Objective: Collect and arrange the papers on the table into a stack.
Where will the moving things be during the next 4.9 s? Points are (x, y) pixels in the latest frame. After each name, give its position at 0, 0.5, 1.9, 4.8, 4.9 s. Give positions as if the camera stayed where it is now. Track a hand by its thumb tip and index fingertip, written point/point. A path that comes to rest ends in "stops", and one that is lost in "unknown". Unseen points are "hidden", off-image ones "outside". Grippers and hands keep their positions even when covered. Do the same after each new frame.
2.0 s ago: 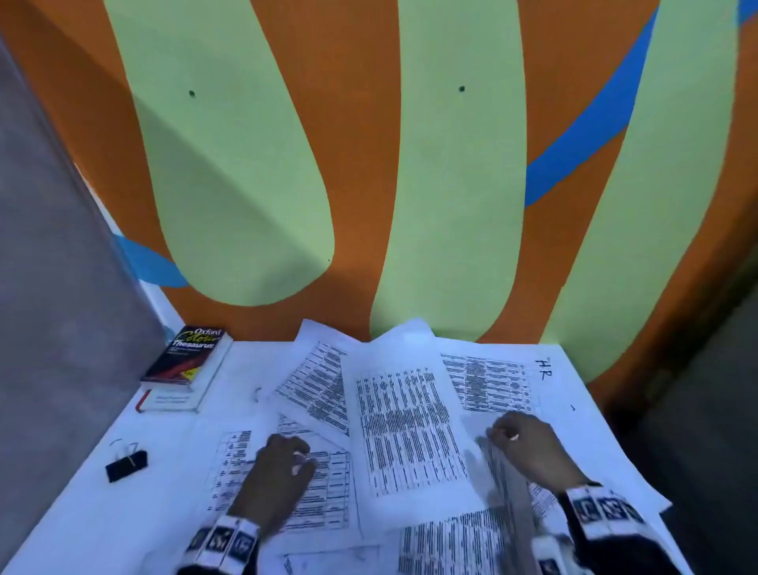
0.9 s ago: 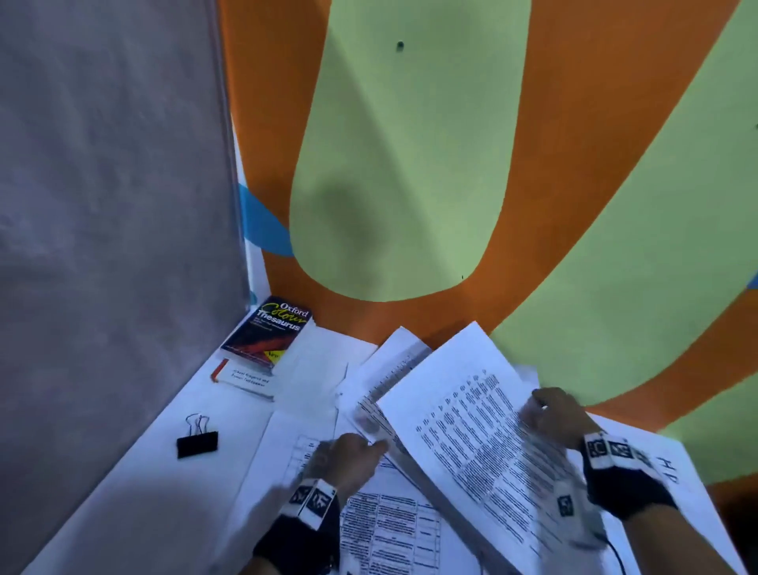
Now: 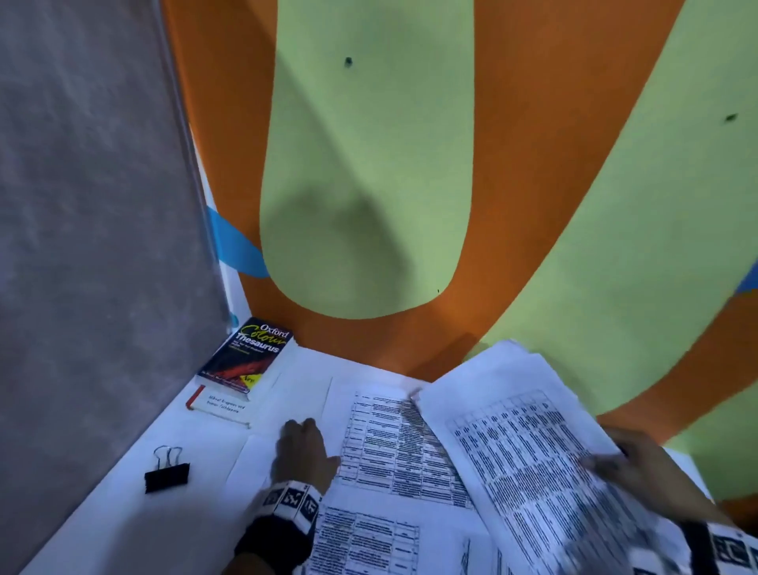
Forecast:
stack of printed papers: (533, 468) (556, 481) (478, 410) (372, 361) (364, 359)
small bunch of printed table sheets: (601, 487) (601, 487) (601, 487) hidden (548, 494)
left hand: (339, 456)/(312, 432) (334, 426)/(336, 424) (406, 420)/(397, 382) (369, 382)/(352, 407) (361, 382)/(338, 394)
right hand: (579, 468)/(579, 458) (604, 486)/(600, 476) (518, 449)/(546, 416) unknown

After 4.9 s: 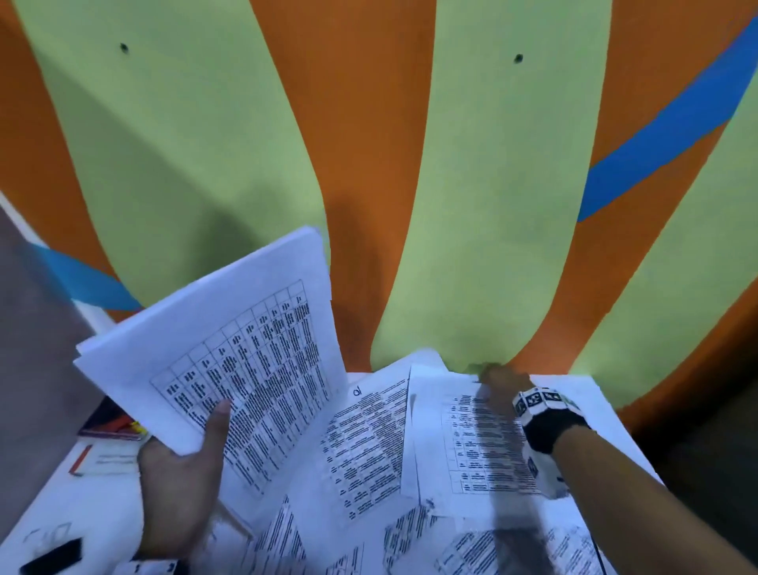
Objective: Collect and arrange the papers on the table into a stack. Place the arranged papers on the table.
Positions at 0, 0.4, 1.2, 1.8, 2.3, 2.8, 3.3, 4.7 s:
stack of printed papers: (237, 373) (209, 364) (142, 382) (318, 359) (338, 311) (358, 359) (351, 370) (299, 342)
small bunch of printed table sheets: (486, 445) (491, 421) (377, 412) (349, 379) hidden hidden hidden hidden
printed sheets marked H.R: (509, 551) (509, 551) (509, 551) (509, 551) (509, 551) (509, 551) (509, 551) outside
left hand: (228, 400)/(212, 418) (205, 383)/(196, 434) (133, 397)/(92, 393) (263, 378)/(266, 344) (290, 346)/(280, 323) (296, 371)/(278, 356) (291, 390)/(294, 383) (257, 380)/(254, 403)
right hand: (494, 395)/(491, 385) (503, 373)/(487, 369) (392, 361)/(362, 342) (392, 342)/(383, 347) (408, 336)/(437, 291) (416, 359)/(436, 331) (408, 409)/(419, 373) (576, 574)/outside

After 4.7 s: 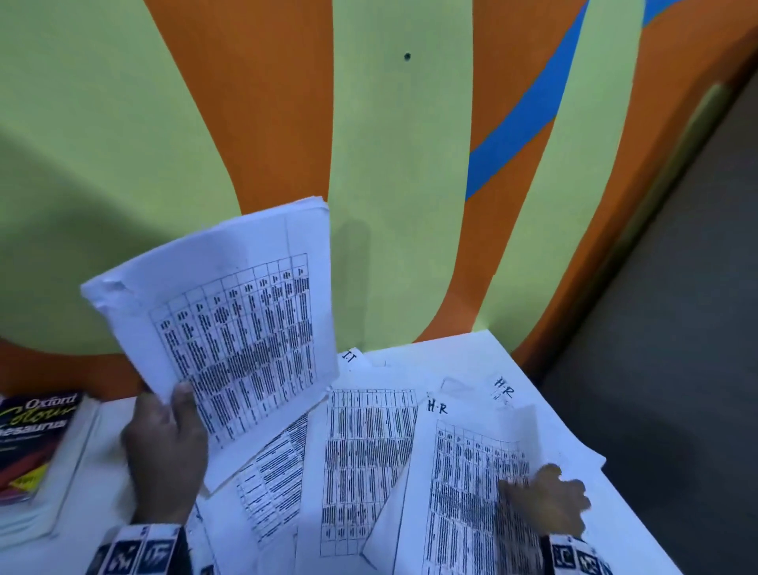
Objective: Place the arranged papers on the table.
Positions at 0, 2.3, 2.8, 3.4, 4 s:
stack of printed papers: (231, 338) (283, 382) (308, 427) (347, 429) (342, 415)
printed sheets marked H.R: (474, 492) hidden (385, 357) (385, 424) (349, 418)
left hand: (189, 385)/(191, 408) (223, 372)/(229, 355) (283, 427)/(293, 410) (276, 434)/(278, 407) (295, 422)/(294, 390)

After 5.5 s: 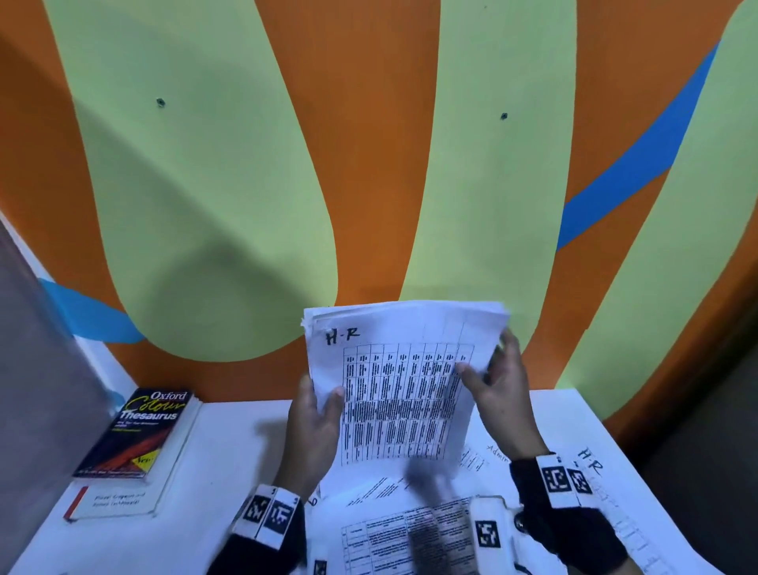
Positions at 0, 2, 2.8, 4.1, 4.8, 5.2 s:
stack of printed papers: (400, 391) (200, 449) (142, 415) (188, 413) (349, 371) (354, 402)
bunch of printed table sheets: (403, 539) (386, 558) outside (313, 394) (346, 377) hidden
left hand: (341, 386)/(339, 367) (120, 447)/(110, 436) (79, 439)/(53, 411) (165, 404)/(148, 384) (297, 388)/(278, 348) (303, 394)/(285, 378)
right hand: (457, 362)/(477, 325) (402, 457)/(395, 458) (342, 524)/(320, 510) (378, 357)/(377, 333) (409, 364)/(411, 343) (416, 357)/(464, 289)

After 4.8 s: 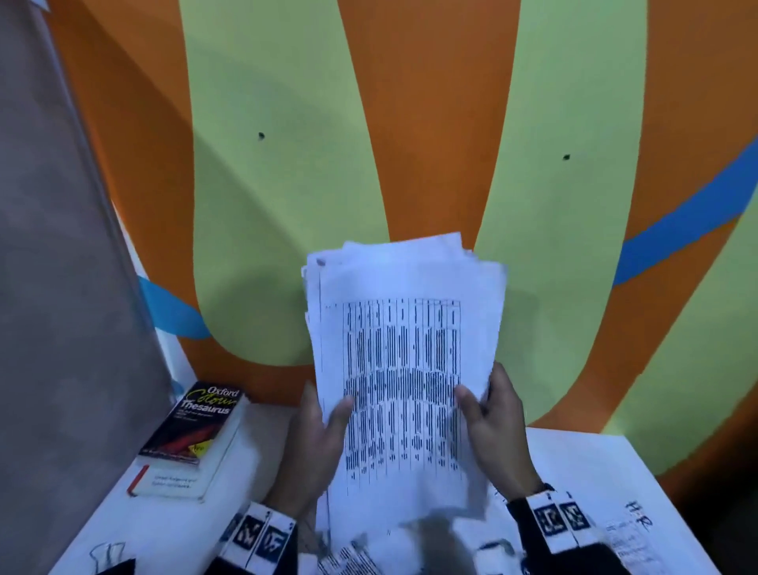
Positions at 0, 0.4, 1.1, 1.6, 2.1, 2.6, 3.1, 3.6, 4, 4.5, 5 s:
stack of printed papers: (400, 385) (404, 416) (410, 391) (415, 408) (421, 410) (320, 349) (290, 343) (296, 343) (306, 359) (283, 358) (260, 356)
bunch of printed sheets marked IT: hidden (362, 540) (362, 540) (362, 540) (362, 540) outside outside outside outside outside outside
left hand: (352, 396)/(336, 356) (355, 402)/(341, 385) (351, 382)/(343, 361) (366, 395)/(353, 372) (371, 413)/(371, 399) (264, 361)/(242, 339) (238, 369)/(211, 348) (240, 377)/(209, 359) (253, 389)/(232, 367) (224, 389)/(178, 368) (196, 387)/(145, 365)
right hand: (457, 386)/(462, 365) (466, 379)/(520, 318) (470, 375)/(488, 333) (474, 394)/(494, 353) (469, 414)/(480, 402) (337, 564)/(373, 532) (402, 492)/(391, 483) outside/(502, 539) outside/(487, 554) (486, 571)/(456, 536) outside

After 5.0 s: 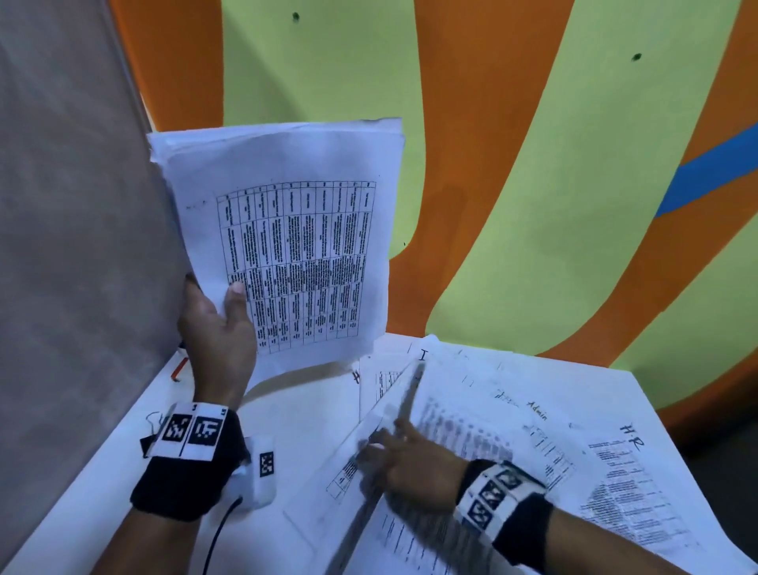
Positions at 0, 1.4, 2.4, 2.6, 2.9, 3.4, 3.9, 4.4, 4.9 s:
stack of printed papers: (294, 255) (412, 330) (435, 337) (444, 334) (432, 353) (351, 287) (343, 290) (346, 293) (376, 301)
bunch of printed sheets marked IT: (444, 486) (429, 331) hidden hidden hidden hidden hidden hidden hidden
printed sheet marked IT: hidden (418, 492) (418, 492) (418, 492) (418, 492) (404, 458) (419, 469) (474, 477) (592, 507)
left hand: (236, 276)/(188, 253) (353, 305)/(362, 298) (384, 332)/(371, 333) (386, 324)/(376, 340) (387, 363)/(384, 365) (318, 312)/(304, 322) (310, 317)/(303, 311) (315, 318)/(308, 312) (345, 323)/(340, 318)
right hand: (395, 487)/(380, 481) (471, 310)/(477, 294) (506, 309)/(560, 252) (517, 316)/(534, 284) (497, 371)/(513, 340) (429, 451)/(493, 414) (488, 458)/(543, 425) (551, 494)/(592, 501) (685, 548)/(686, 566)

